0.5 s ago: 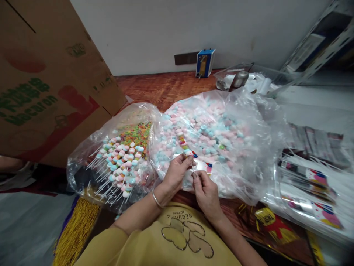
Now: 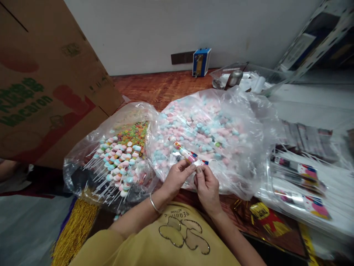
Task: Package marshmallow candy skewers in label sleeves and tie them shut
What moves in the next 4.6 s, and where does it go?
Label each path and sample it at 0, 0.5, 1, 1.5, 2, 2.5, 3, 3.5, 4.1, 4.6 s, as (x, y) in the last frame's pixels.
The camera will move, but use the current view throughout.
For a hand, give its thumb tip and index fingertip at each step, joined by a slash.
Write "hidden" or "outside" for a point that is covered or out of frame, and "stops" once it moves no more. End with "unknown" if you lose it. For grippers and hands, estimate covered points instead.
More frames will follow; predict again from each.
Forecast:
marshmallow skewer in label sleeve: (184, 151) (180, 147) (185, 150) (179, 164) (180, 156) (192, 166) (209, 173) (205, 168) (204, 163) (196, 201)
left hand: (195, 163)/(196, 166) (195, 160)/(193, 163) (197, 167)/(192, 163) (191, 181)/(189, 173) (193, 180)/(186, 178) (188, 175)/(187, 179) (188, 176)/(193, 174) (193, 174)/(193, 174) (196, 174)/(193, 174) (193, 177)/(192, 182)
right hand: (198, 170)/(195, 174) (193, 169)/(193, 173) (197, 165)/(196, 168) (189, 181)/(183, 178) (211, 201)/(208, 203) (226, 202)/(224, 207) (195, 181)/(194, 186) (196, 178)/(196, 181) (194, 176)/(193, 176) (192, 182)/(194, 187)

